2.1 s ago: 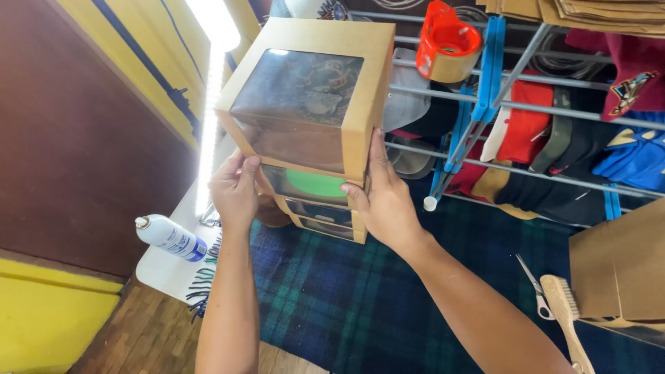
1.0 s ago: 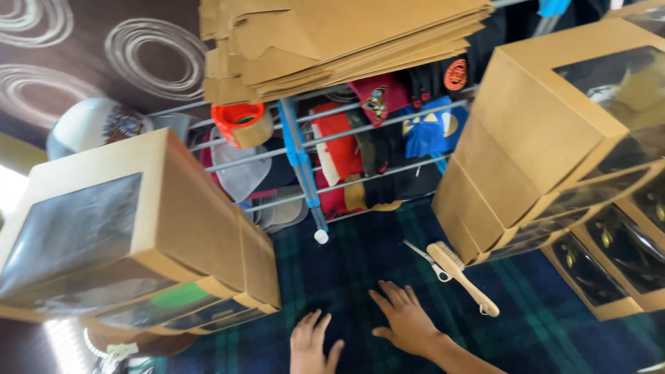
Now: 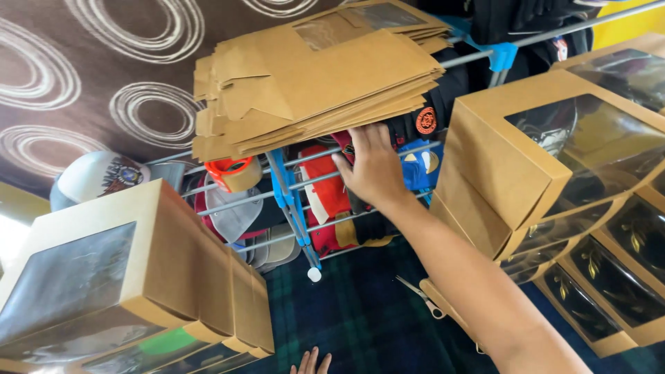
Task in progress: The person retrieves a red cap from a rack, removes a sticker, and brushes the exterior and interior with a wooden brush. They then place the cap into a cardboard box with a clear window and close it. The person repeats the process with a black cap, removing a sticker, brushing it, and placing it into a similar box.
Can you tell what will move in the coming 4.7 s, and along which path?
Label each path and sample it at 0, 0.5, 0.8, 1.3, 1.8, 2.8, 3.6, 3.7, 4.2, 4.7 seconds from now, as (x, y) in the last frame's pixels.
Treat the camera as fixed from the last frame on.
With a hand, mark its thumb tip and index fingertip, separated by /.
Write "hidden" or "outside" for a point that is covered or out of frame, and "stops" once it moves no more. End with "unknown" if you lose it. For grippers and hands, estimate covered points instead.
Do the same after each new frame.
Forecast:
red baseball cap: (345, 143) (351, 136) (354, 131) (341, 169) (350, 310) (364, 329) (373, 340) (363, 343) (356, 333) (376, 319)
small white price sticker: hidden hidden hidden hidden hidden (378, 313) (378, 313) (378, 313) (370, 323) (347, 325)
left hand: (330, 365)/(330, 350) (330, 367)/(329, 352) outside/(327, 349) (361, 324)/(331, 274) (303, 336)/(314, 306) (300, 335)/(301, 328) (361, 336)/(351, 317) (376, 333)/(359, 313) (375, 321)/(373, 322) (348, 328)/(346, 328)
right hand: (335, 157)/(351, 128) (358, 139)/(356, 117) (373, 142)/(360, 120) (391, 209)/(379, 183) (396, 372)/(406, 340) (408, 326)/(406, 321) (395, 344)/(395, 345) (388, 350)/(389, 351) (384, 349)/(386, 353) (401, 341)/(402, 340)

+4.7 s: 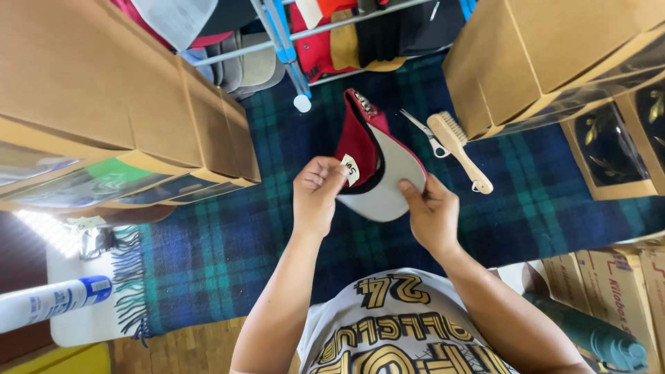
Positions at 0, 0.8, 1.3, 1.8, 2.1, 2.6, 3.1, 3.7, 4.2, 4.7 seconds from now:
red baseball cap: (376, 158) (381, 164) (381, 164) (381, 164) (381, 164) (381, 164) (377, 162) (349, 160) (346, 156) (352, 150)
wooden brush: (459, 152) (459, 152) (459, 152) (459, 152) (459, 152) (459, 152) (459, 152) (450, 133) (378, 193) (395, 188)
small white price sticker: (349, 169) (331, 188) (333, 193) (201, 224) (66, 225) (101, 210) stops
left hand: (344, 168)/(343, 168) (341, 191)/(338, 178) (339, 200)/(317, 175) (220, 218)/(220, 219) (89, 217)/(100, 226) (117, 202)/(117, 220) (352, 203)/(334, 191) (326, 192)/(331, 176) (305, 180)/(327, 163) (294, 178)/(324, 157)
right hand: (405, 184)/(405, 183) (363, 210)/(365, 195) (355, 189)/(357, 180) (321, 233)/(317, 210) (325, 238)/(323, 223) (341, 233)/(337, 219) (418, 184)/(433, 163) (436, 168)/(452, 151) (390, 198)/(396, 190) (401, 190)/(413, 184)

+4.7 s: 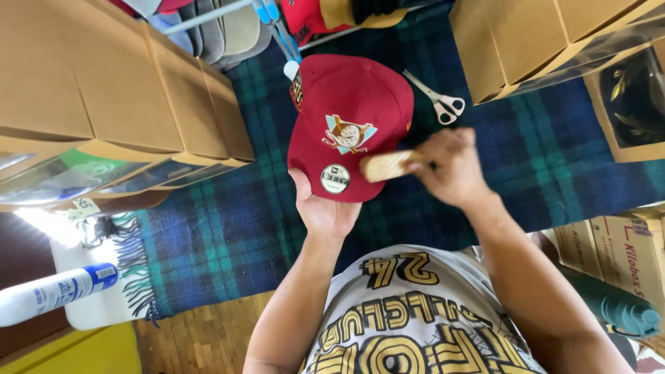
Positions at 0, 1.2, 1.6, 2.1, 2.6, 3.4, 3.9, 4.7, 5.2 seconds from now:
red baseball cap: (348, 127) (341, 114) (333, 116) (328, 118) (331, 118) (348, 141) (337, 141) (330, 151) (349, 154)
wooden brush: (397, 164) (329, 142) (314, 154) (349, 174) (357, 181) (395, 158) (342, 160) (430, 95) (442, 119)
left hand: (285, 163)/(316, 137) (298, 174)/(330, 138) (295, 185)/(326, 143) (251, 175)/(294, 139) (259, 171)/(293, 138) (272, 177)/(306, 153) (324, 197)/(325, 166) (278, 187)/(295, 159) (268, 175)/(301, 163)
right hand: (404, 166)/(416, 159) (350, 158)/(340, 139) (338, 169)/(332, 165) (378, 183)/(363, 168) (387, 184)/(373, 183) (422, 157)/(410, 154) (377, 170)/(354, 156) (446, 109)/(439, 88) (467, 119)/(440, 104)

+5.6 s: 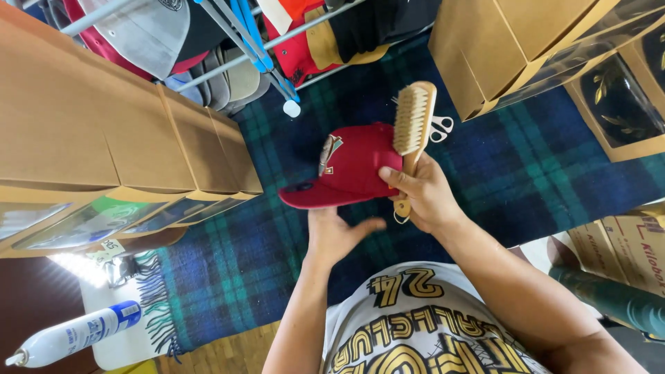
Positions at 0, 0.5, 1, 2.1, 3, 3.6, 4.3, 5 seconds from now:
red baseball cap: (348, 166) (345, 194) (324, 183) (325, 178) (346, 160) (336, 159) (347, 167) (337, 169)
wooden brush: (412, 140) (395, 130) (361, 200) (410, 115) (427, 158) stops
left hand: (389, 221)/(355, 178) (315, 185)/(333, 170) (272, 186)/(300, 151) (317, 200)/(301, 164) (299, 168)/(302, 161) (272, 152)/(278, 130) (282, 178)/(276, 147) (272, 158)/(274, 155)
right hand: (370, 165)/(383, 154) (408, 147)/(403, 124) (387, 213)/(372, 198) (430, 132)/(420, 110) (393, 159)/(394, 172) (389, 200)/(394, 170) (399, 160)/(401, 144) (385, 165)/(382, 155)

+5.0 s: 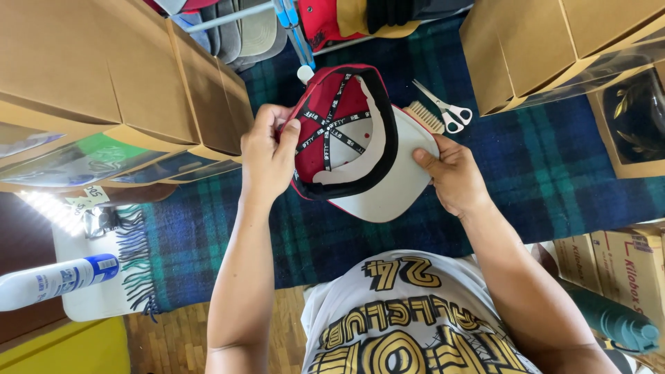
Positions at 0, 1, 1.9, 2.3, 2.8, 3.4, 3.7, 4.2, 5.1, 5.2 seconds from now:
red baseball cap: (359, 142) (371, 115) (328, 89) (320, 73) (336, 73) (348, 75) (347, 90) (323, 91) (346, 129) (353, 130)
wooden brush: (426, 118) hidden (363, 172) (370, 150) (369, 162) (376, 147) (394, 147) (430, 134) (443, 145) (443, 145)
left hand: (292, 120)/(294, 117) (301, 167)/(321, 153) (315, 156)/(334, 139) (301, 142)/(324, 114) (350, 172)/(355, 172) (358, 171)/(368, 165) (354, 177)/(362, 166) (329, 173)/(329, 148) (320, 166)/(325, 151) (324, 166)/(326, 152)
right hand: (408, 146)/(407, 135) (438, 128)/(431, 123) (380, 185)/(376, 173) (388, 165)/(385, 155) (385, 173)/(382, 159) (389, 172)/(393, 155) (406, 163)/(410, 154) (439, 164)/(443, 139) (383, 186)/(387, 160) (406, 164)/(434, 134)

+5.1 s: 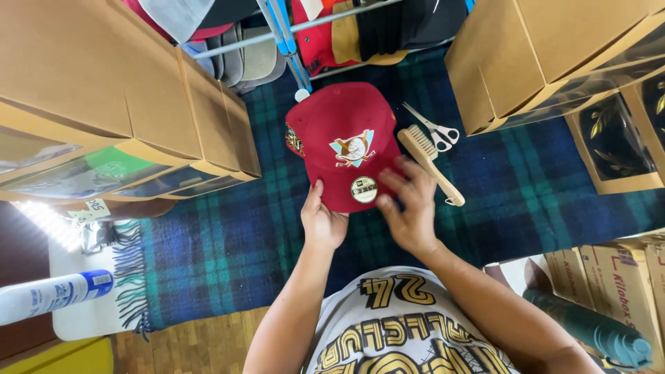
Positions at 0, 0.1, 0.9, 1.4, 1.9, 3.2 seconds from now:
left hand: (318, 180)/(322, 166) (321, 180)/(324, 167) (348, 187)/(318, 161) (350, 189)/(317, 163) (377, 223)/(365, 185) (381, 225)/(383, 187)
right hand: (377, 197)/(381, 173) (399, 178)/(425, 150) (371, 185)/(385, 151) (370, 189)/(384, 162) (368, 210)/(368, 179) (389, 219)/(391, 193)

